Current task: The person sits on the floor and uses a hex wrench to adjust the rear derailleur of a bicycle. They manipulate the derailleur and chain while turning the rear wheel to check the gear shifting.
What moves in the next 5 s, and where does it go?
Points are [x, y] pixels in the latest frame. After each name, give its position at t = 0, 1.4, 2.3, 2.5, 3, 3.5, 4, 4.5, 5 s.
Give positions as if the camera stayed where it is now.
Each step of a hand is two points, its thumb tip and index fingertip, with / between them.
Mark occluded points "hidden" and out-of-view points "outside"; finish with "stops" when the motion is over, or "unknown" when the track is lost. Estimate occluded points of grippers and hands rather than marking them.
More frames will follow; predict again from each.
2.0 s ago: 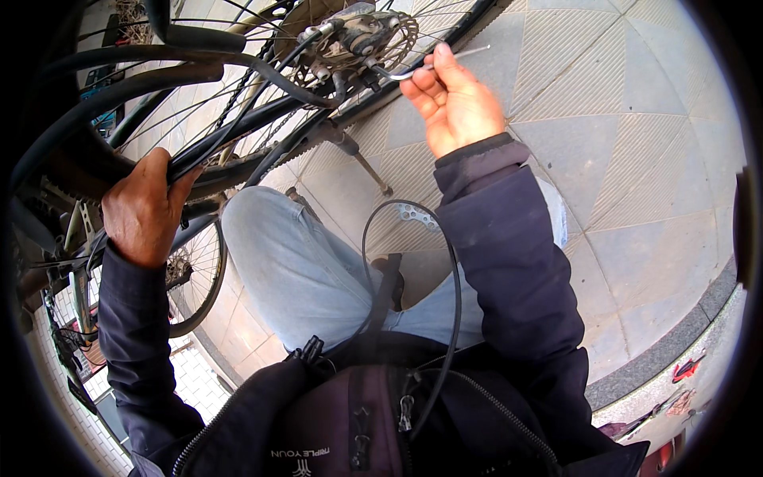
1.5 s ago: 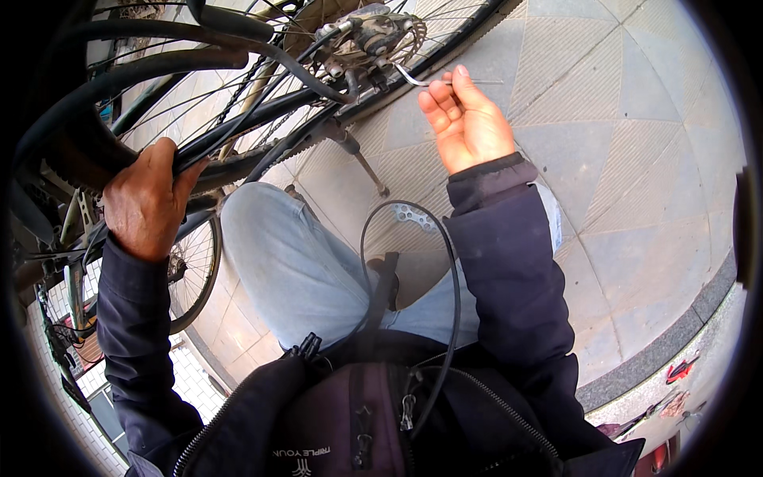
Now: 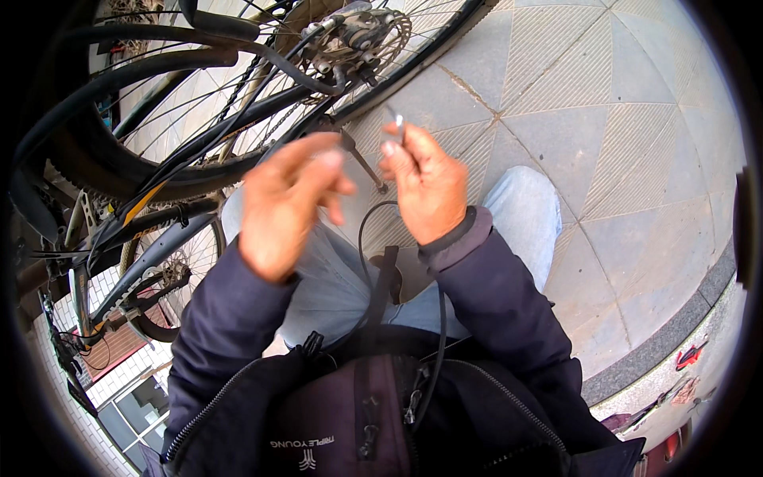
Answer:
silver L-shaped hex wrench: [395, 119] [393, 73] [377, 102] [371, 104] [365, 104] [364, 105] [363, 95] [360, 106] [363, 106]
left hand: [333, 156]/[336, 144] [206, 154]/[183, 158] [208, 155]/[184, 158] [207, 155]/[183, 159] [207, 156]/[184, 156] [208, 155]/[184, 157] [205, 152]/[184, 156] [214, 151]/[190, 153] [217, 149]/[190, 152]
right hand: [385, 146]/[387, 126] [395, 72]/[374, 86] [395, 76]/[369, 93] [391, 70]/[359, 95] [392, 65]/[359, 89] [391, 63]/[357, 85] [385, 59]/[357, 78] [335, 106]/[325, 115] [324, 124]/[313, 141]

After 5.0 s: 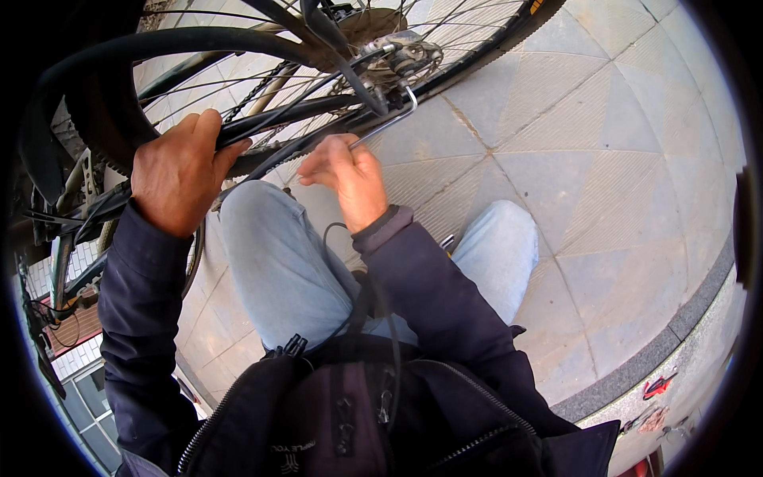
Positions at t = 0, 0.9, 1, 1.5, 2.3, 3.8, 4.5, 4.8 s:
silver L-shaped hex wrench: [379, 129] [377, 130] [377, 130] [377, 130] [383, 127] [395, 130] [438, 115] [434, 114]
right hand: [336, 138]/[322, 153] [512, 66]/[490, 57] [515, 81]/[492, 73] [377, 134]/[379, 129] [314, 156]/[320, 168] [349, 149]/[361, 126] [435, 115]/[441, 115] [444, 117]/[452, 111]

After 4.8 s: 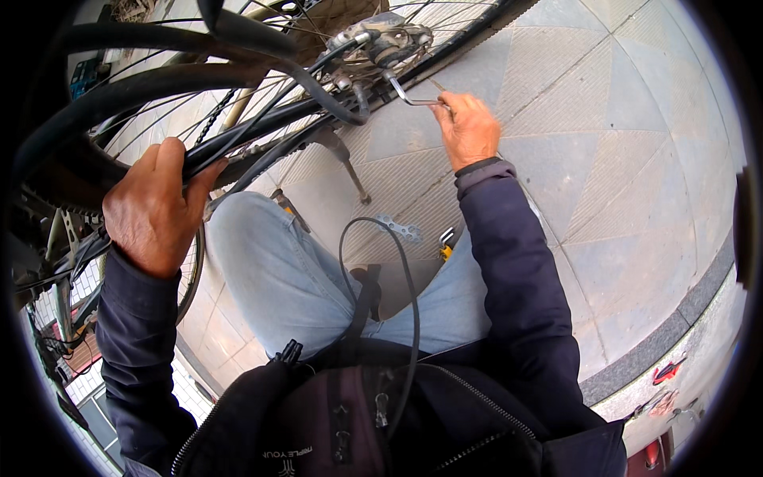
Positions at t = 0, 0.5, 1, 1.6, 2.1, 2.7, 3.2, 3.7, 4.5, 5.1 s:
silver L-shaped hex wrench: [424, 103] [404, 116] [379, 124] [380, 123] [388, 118] [415, 104] [385, 117] [429, 98] [390, 118] [397, 115]
right hand: [437, 104]/[445, 97] [391, 127]/[399, 126] [339, 149]/[342, 158] [334, 149]/[347, 154] [351, 141]/[363, 150] [425, 106]/[435, 113] [342, 145]/[352, 154] [447, 96]/[456, 101] [358, 138]/[361, 139] [353, 136]/[358, 139]

